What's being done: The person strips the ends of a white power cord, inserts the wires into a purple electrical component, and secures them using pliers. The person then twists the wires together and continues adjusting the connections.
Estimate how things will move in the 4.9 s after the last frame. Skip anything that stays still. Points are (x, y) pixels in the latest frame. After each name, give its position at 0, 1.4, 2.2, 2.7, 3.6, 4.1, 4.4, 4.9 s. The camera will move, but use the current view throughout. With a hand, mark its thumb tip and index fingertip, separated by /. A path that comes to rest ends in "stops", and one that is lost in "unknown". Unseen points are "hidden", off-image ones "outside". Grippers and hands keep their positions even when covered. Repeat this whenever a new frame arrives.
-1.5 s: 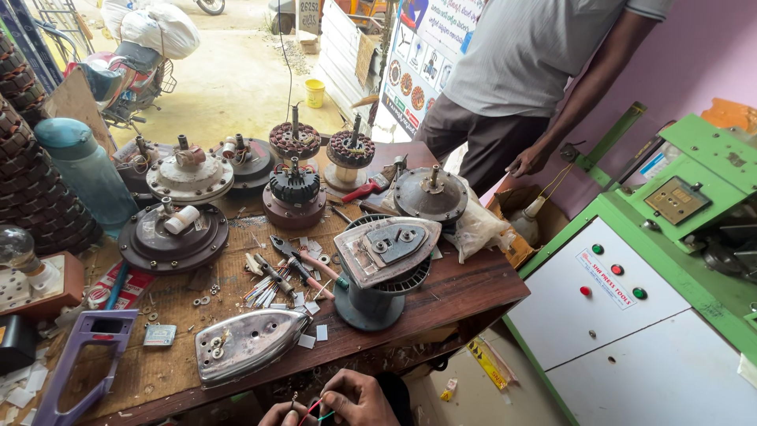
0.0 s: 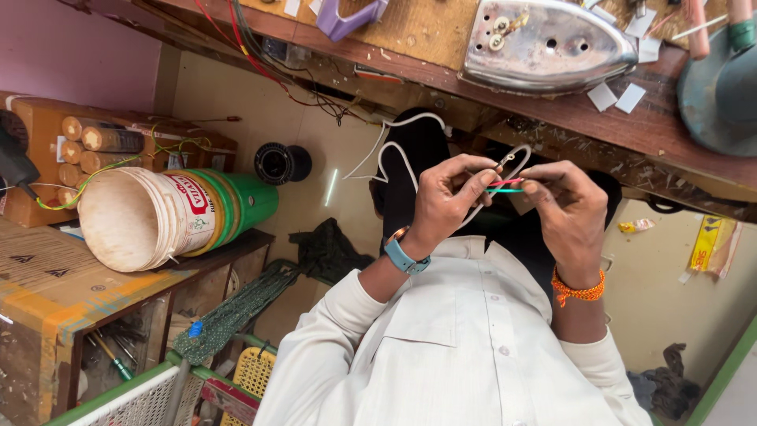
white power cord with coloured wire ends: (471, 215) (467, 216) (466, 217) (469, 215) (458, 222) stops
left hand: (490, 175)/(496, 167) (498, 161)/(507, 157) (494, 159)/(502, 157) (491, 156)/(498, 155) (462, 151)/(472, 149) stops
right hand: (526, 179)/(528, 173) (530, 166)/(527, 165) (527, 166)/(525, 163) (540, 157)/(535, 157) (658, 102)/(652, 113) (613, 138)/(604, 147) (587, 145)/(579, 153) (527, 169)/(518, 167)

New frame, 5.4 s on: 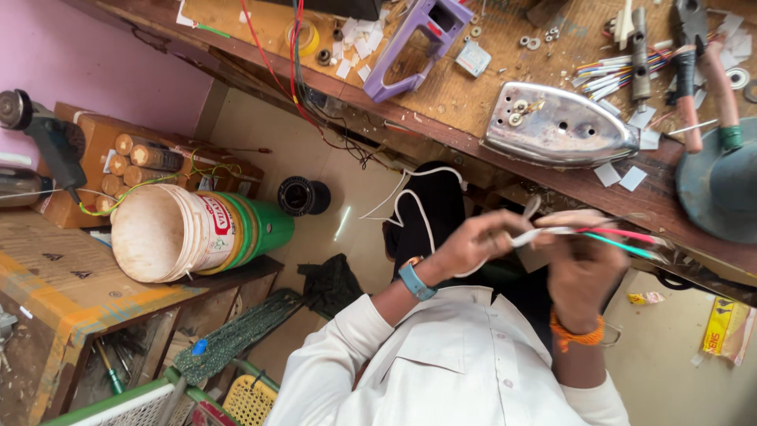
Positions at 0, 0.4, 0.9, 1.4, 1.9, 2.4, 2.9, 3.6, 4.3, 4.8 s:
white power cord with coloured wire ends: (515, 241) (500, 250) (505, 276) (489, 285) (490, 268) (489, 262) (480, 264) (471, 260) (493, 246) (487, 246)
purple plastic iron handle: (416, 50) (416, 50) (416, 50) (414, 23) (419, 87) (459, 142) (473, 175) (469, 196) (411, 234) (436, 224)
left hand: (513, 238)/(529, 231) (498, 256)/(510, 258) (525, 234)/(526, 221) (434, 46)/outside (424, 109)/(393, 51) (477, 161)/(423, 106) (479, 186)/(442, 164) (470, 199)/(445, 165) (409, 166)/(436, 173) (433, 176)/(465, 173)
right hand: (544, 231)/(553, 223) outside/(748, 237) outside/(749, 263) (583, 250)/(615, 233) (570, 220)/(578, 207) (524, 200)/(526, 190) (499, 199)/(497, 192) (470, 228)/(462, 214) (544, 202)/(531, 183) (502, 224)/(504, 216)

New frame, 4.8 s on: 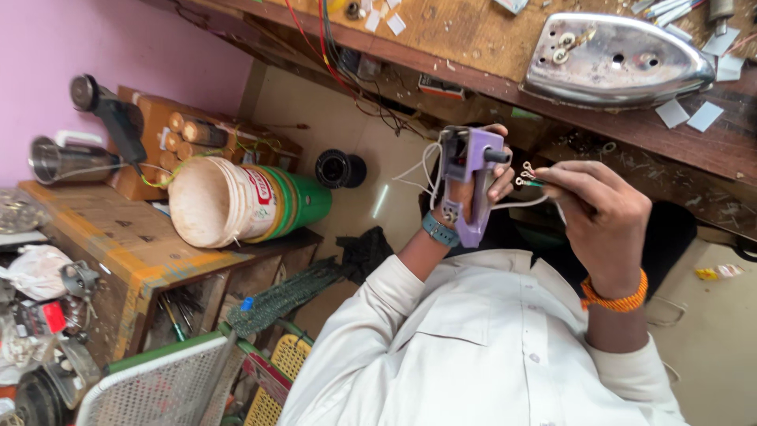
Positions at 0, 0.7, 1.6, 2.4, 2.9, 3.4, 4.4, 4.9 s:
white power cord with coloured wire ends: (526, 204) (531, 232) (505, 218) (519, 213) (514, 213) (512, 214) (521, 217) (521, 208)
purple plastic iron handle: (471, 180) (518, 191) (470, 189) (475, 197) (475, 199) (476, 200) (472, 205) (471, 189)
left hand: (469, 137)/(504, 131) (491, 157)/(493, 138) (466, 166)/(470, 163) (461, 165)/(472, 167) (456, 168)/(468, 165) (454, 171)/(465, 166) (454, 179)/(458, 181) (458, 173)/(461, 171)
right hand: (544, 181)/(546, 171) (551, 172)/(544, 171) (501, 166)/(500, 167) (518, 172)/(520, 162) (507, 179)/(507, 172) (507, 184)/(505, 180) (503, 191)/(502, 187) (507, 182)/(506, 158)

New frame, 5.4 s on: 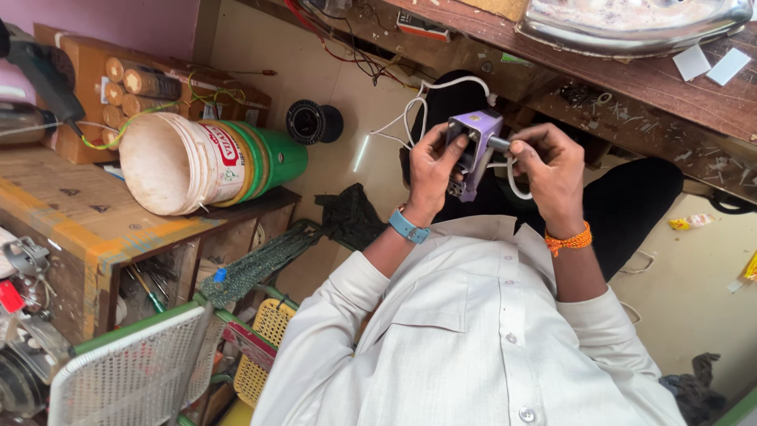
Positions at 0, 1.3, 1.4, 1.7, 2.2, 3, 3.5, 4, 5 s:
white power cord with coloured wire ends: (509, 169) (523, 165) (524, 165) (526, 173) (543, 176) (503, 179) (487, 166) (505, 166) (501, 175)
purple plastic iron handle: (473, 151) (477, 153) (478, 151) (493, 160) (509, 166) (475, 176) (461, 163) (470, 157) (472, 162)
left hand: (467, 139)/(466, 129) (465, 150)/(471, 127) (464, 153)/(467, 122) (489, 151)/(466, 118) (504, 160)/(506, 130) (476, 149)/(484, 126) (445, 140)/(450, 134) (465, 137)/(464, 129) (478, 140)/(476, 132)
right hand: (515, 143)/(516, 142) (534, 158)/(537, 163) (530, 161)/(535, 166) (547, 157)/(541, 158) (567, 166)/(593, 134) (511, 151)/(506, 153) (488, 127)/(478, 130) (470, 150)/(481, 90) (473, 156)/(481, 134)

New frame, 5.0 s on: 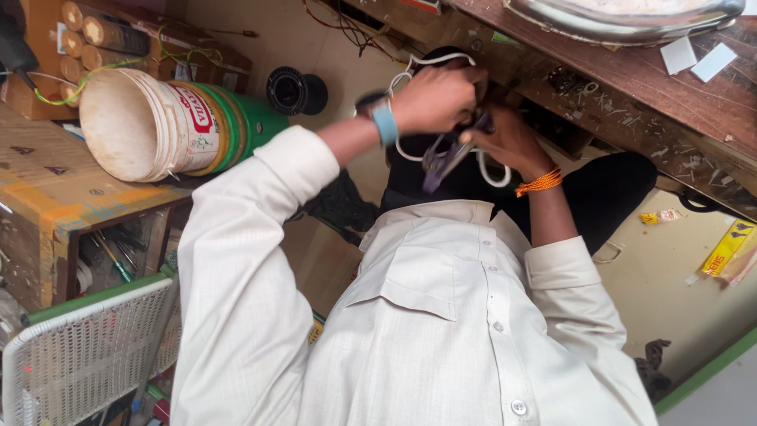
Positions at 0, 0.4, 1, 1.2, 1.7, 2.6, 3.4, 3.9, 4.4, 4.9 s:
white power cord with coloured wire ends: (483, 160) (453, 126) (437, 135) (472, 128) (468, 143) (442, 139) (454, 108) (463, 121) (479, 114) (480, 105)
purple plastic iron handle: (457, 144) (461, 141) (474, 115) (465, 108) (445, 90) (451, 111) (430, 106) (439, 121) stops
left hand: (462, 123)/(461, 114) (442, 127)/(429, 124) (459, 120)/(442, 108) (498, 146)/(484, 123) (461, 106)/(470, 111) (444, 138)/(436, 112) (452, 117)/(441, 83) (456, 135)/(463, 101) (487, 141)/(488, 93) (491, 121)/(488, 75)
right hand: (457, 139)/(467, 117) (459, 157)/(466, 103) (463, 155)/(477, 100) (477, 120)/(485, 108) (539, 109)/(531, 99) (446, 115)/(439, 78) (458, 134)/(469, 121) (476, 136)/(476, 132) (498, 120)/(497, 117) (510, 109)/(504, 104)

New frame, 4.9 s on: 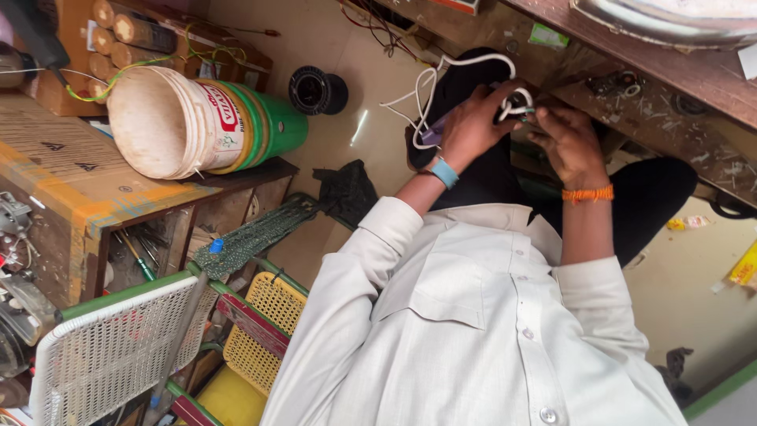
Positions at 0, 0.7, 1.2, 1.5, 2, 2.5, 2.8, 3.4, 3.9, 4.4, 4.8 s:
white power cord with coloured wire ends: (510, 106) (481, 99) (477, 113) (478, 105) (475, 113) (456, 88) (454, 82) (450, 92) (456, 118) (495, 136) (515, 126)
purple plastic iron handle: (467, 118) (464, 98) (468, 106) (464, 101) (460, 103) (437, 100) (459, 105) (450, 107) (471, 116) (480, 144) (500, 134)
left hand: (521, 123)/(520, 76) (480, 91)/(478, 50) (480, 119)/(486, 64) (489, 113)/(491, 68) (457, 117)/(461, 62) (468, 67)/(454, 34) (434, 49)/(466, 50) (423, 54)/(457, 52) (449, 56)/(490, 74) (506, 94)/(521, 103) (517, 79)/(549, 87)
right hand: (541, 111)/(534, 106) (532, 126)/(524, 132) (506, 143)/(515, 133) (496, 127)/(496, 122) (497, 132)/(501, 118) (532, 107)/(508, 111) (524, 84)/(527, 67) (488, 113)/(486, 91) (513, 111)/(536, 71) (571, 135)/(567, 143) (563, 144)/(559, 128)

